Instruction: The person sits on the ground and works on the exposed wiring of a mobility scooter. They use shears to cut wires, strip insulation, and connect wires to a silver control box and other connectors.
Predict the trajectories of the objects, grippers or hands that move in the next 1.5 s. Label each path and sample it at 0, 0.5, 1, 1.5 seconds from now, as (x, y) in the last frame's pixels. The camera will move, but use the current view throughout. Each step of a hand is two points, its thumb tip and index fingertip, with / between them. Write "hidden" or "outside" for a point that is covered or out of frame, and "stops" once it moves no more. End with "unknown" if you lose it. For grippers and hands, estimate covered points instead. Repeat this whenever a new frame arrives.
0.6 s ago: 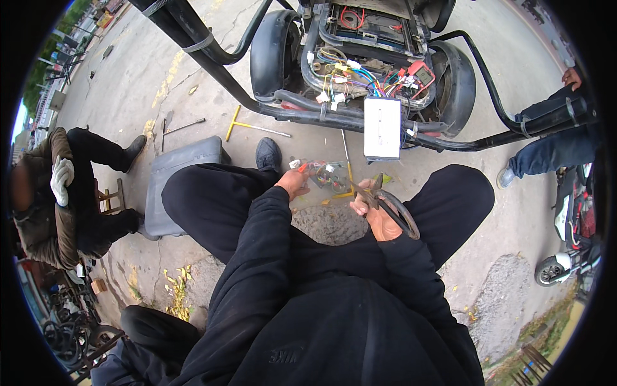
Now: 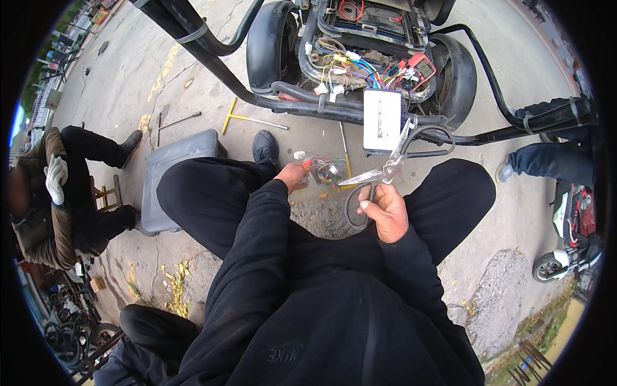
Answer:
large metal shears with black loop handles: (388, 174) (448, 200) (540, 228) (540, 221)
clear plastic bag of wire connectors: (320, 171) (319, 165) (321, 163) (317, 158)
left hand: (309, 174)/(311, 172) (310, 169)/(312, 164) (309, 166)/(309, 163) (303, 162)/(305, 156)
right hand: (362, 204)/(363, 181) (426, 236)/(429, 225) (499, 269)/(521, 216) (516, 267)/(510, 262)

